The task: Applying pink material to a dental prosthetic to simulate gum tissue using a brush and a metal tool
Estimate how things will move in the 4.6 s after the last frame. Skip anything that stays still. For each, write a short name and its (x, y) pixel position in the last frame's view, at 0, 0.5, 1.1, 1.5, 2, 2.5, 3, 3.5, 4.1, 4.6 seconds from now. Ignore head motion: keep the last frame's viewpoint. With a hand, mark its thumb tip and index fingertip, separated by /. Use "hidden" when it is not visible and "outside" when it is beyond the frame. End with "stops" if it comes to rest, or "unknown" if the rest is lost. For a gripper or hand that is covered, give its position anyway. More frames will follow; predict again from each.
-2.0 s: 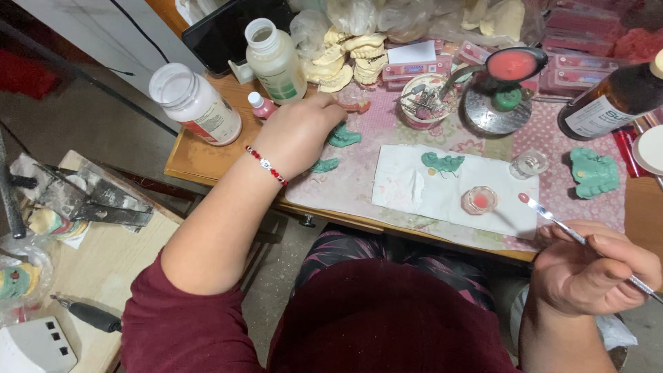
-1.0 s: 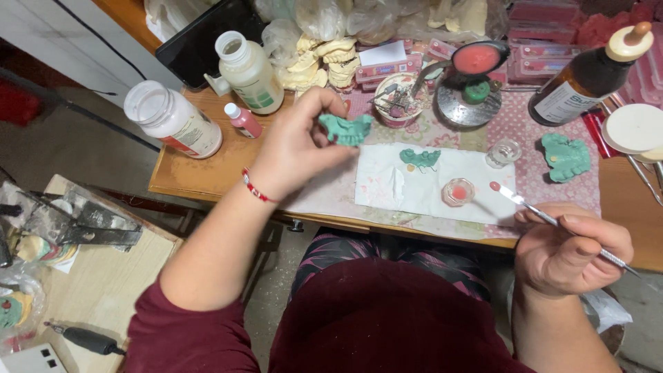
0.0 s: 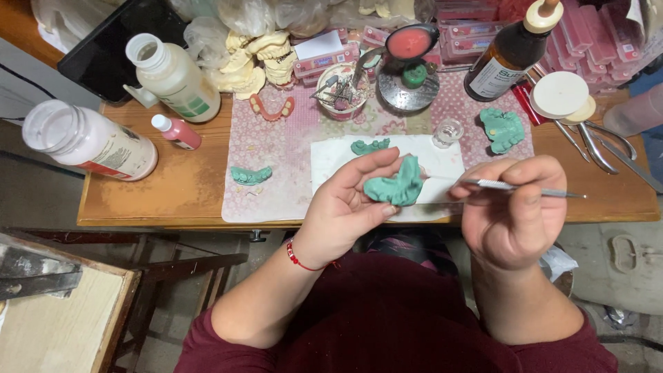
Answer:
green lower-arch dental cast: (397, 184) (402, 193) (401, 197) (401, 198) (401, 197) (401, 196) (403, 196) (401, 193) (400, 192) (373, 183)
double-ended metal spatula: (502, 186) (513, 238) (508, 255) (506, 256) (516, 255) (513, 259) (514, 259) (507, 244) (530, 237) (530, 181)
left hand: (394, 211)/(392, 155) (390, 214)/(400, 168) (393, 213)/(397, 173) (393, 214)/(396, 172) (394, 214)/(394, 171) (393, 214)/(393, 171) (395, 215)/(396, 172) (398, 216)/(393, 169) (392, 214)/(390, 169) (372, 207)/(365, 167)
right hand: (528, 191)/(513, 178) (505, 236)/(494, 226) (498, 254)/(493, 239) (497, 255)/(493, 238) (499, 251)/(496, 234) (505, 259)/(504, 239) (494, 253)/(497, 233) (496, 242)/(503, 224) (532, 243)/(518, 223) (511, 173)/(502, 171)

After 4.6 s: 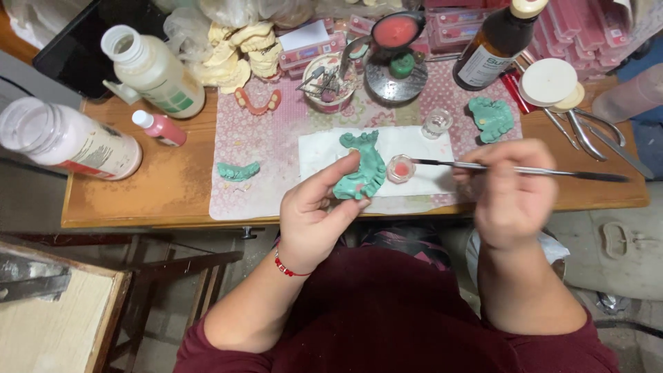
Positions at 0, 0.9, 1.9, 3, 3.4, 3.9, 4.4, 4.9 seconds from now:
green lower-arch dental cast: (362, 176) (373, 166) (386, 183) stops
double-ended metal spatula: (518, 170) (496, 143) (490, 224) (502, 228) (504, 229) (503, 229) (499, 233) (501, 246)
left hand: (362, 201)/(353, 160) (378, 191)/(366, 148) (385, 211)/(375, 180) (387, 213)/(375, 181) (389, 216)/(374, 185) stops
right hand: (499, 163)/(490, 161) (482, 134)/(466, 146) (487, 226)/(475, 214) (493, 229)/(490, 214) (497, 231)/(497, 215) (492, 230)/(498, 213) (491, 232)/(500, 213) (491, 253)/(486, 227)

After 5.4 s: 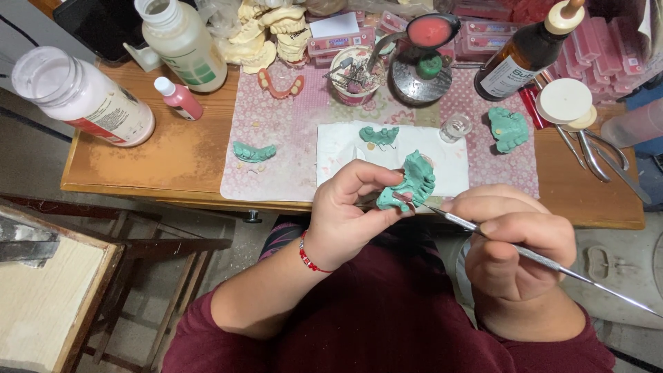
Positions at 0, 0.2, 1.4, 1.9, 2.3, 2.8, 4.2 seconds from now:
green lower-arch dental cast: (410, 183) (410, 184) (406, 181) (379, 172) (391, 172) (391, 172) (405, 186)
double-ended metal spatula: (526, 253) (527, 251) (541, 250) (565, 183) (493, 159) (497, 146) (493, 195)
left hand: (405, 212)/(395, 183) (407, 212)/(395, 184) (407, 215)/(395, 183) (386, 202)/(368, 170) (397, 197)/(380, 167) (395, 195)/(380, 168) (409, 218)/(393, 179)
right hand: (503, 250)/(492, 231) (514, 252)/(503, 232) (540, 260)/(545, 235) (598, 189)/(573, 175) (473, 146)/(457, 156) (483, 141)/(465, 152) (497, 201)/(492, 190)

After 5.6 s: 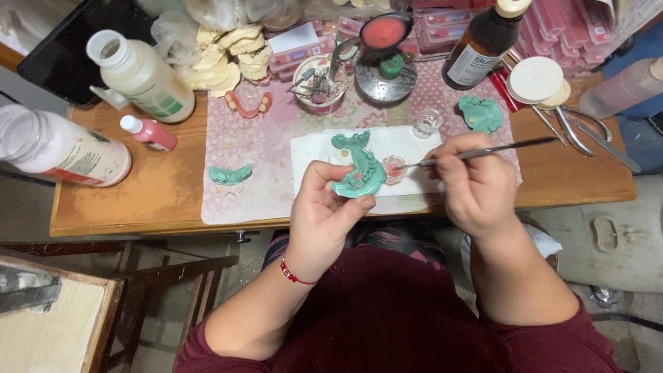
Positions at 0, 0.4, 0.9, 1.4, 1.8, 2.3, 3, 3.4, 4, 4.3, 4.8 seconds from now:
green lower-arch dental cast: (362, 176) (371, 173) (375, 172) (378, 177) (387, 195) (382, 193) (383, 198) (381, 198) (331, 185) (329, 178) (321, 182)
double-ended metal spatula: (473, 153) (461, 137) (468, 133) (490, 176) (456, 177) (476, 182) (484, 215) (487, 199) (528, 177) (497, 165) (481, 155)
left hand: (367, 199)/(348, 175) (382, 191)/(367, 166) (381, 190)/(367, 168) (384, 205)/(365, 176) (396, 227)/(376, 189) (391, 225)/(368, 195) (391, 230)/(369, 200) (391, 230)/(365, 200) (340, 210)/(322, 185) (335, 199)/(322, 176) (219, 148)/(223, 147)
right hand: (444, 151)/(441, 156) (435, 141)/(428, 154) (451, 132)/(442, 142) (498, 176)/(485, 171) (462, 181)/(457, 171) (470, 185)/(471, 176) (478, 220)/(486, 212) (477, 206)/(481, 190) (539, 171)/(536, 172) (500, 158)/(501, 155) (497, 149)/(496, 149)

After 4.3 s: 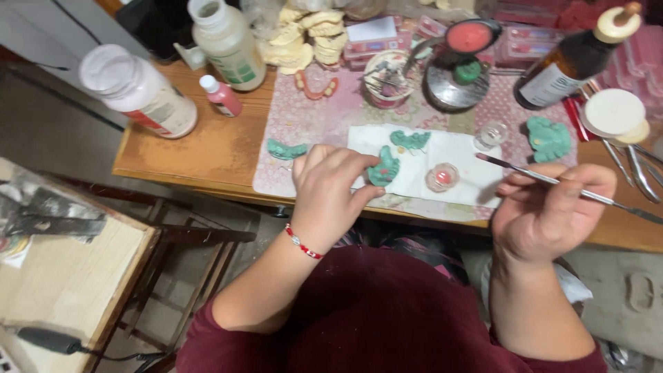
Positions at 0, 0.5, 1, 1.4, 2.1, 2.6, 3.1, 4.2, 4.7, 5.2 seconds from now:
double-ended metal spatula: (568, 188) (549, 176) (554, 178) (545, 181) (517, 174) (535, 183) (577, 183) (497, 169) hidden hidden
pink partial denture: (316, 90) (316, 90) (316, 90) (316, 90) (316, 90) (316, 90) (316, 90) (316, 90) (297, 85) (297, 96)
small artificial tooth: hidden hidden hidden (378, 133) (439, 164) (442, 165) (410, 155) (286, 125) (262, 140) (257, 140)
left hand: (385, 191)/(377, 166) (282, 121)/(285, 121) (284, 121)/(279, 124) (378, 136)/(378, 129) (440, 167)/(437, 164) (446, 165)/(444, 164) (406, 156)/(406, 153) (281, 126)/(282, 124) (260, 142)/(257, 138) (256, 138)/(250, 139)
right hand: (574, 179)/(572, 178) (571, 171)/(565, 172) (558, 168)/(555, 169) (544, 181)/(540, 172) (519, 179)/(511, 168) (534, 185)/(530, 175) (553, 193)/(560, 176) (507, 170)/(504, 175) (322, 95)/(327, 88) (303, 94)/(325, 89)

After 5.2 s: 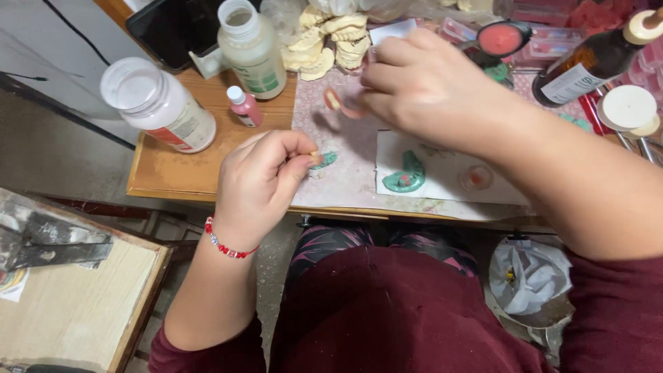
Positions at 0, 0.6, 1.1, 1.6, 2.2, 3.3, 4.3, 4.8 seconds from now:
pink partial denture: (344, 106) (414, 171) (415, 172) (417, 168) (413, 164) hidden hidden (426, 163)
small artificial tooth: (315, 155) (397, 193) (399, 191) (398, 190) (399, 189) (439, 178) (420, 176) (412, 176)
left hand: (314, 153)/(308, 154) (396, 191)/(391, 189) (398, 190)/(395, 186) (397, 189)/(395, 186) (396, 189)/(396, 186) (435, 174)/(435, 167) (504, 130)/(471, 142) (414, 177)/(410, 166)
right hand: (353, 104)/(374, 97) (424, 163)/(415, 155) (427, 165)/(420, 158) (429, 158)/(422, 153) (434, 163)/(418, 155) (443, 176)/(421, 176) (459, 164)/(464, 159) (541, 147)/(542, 146)

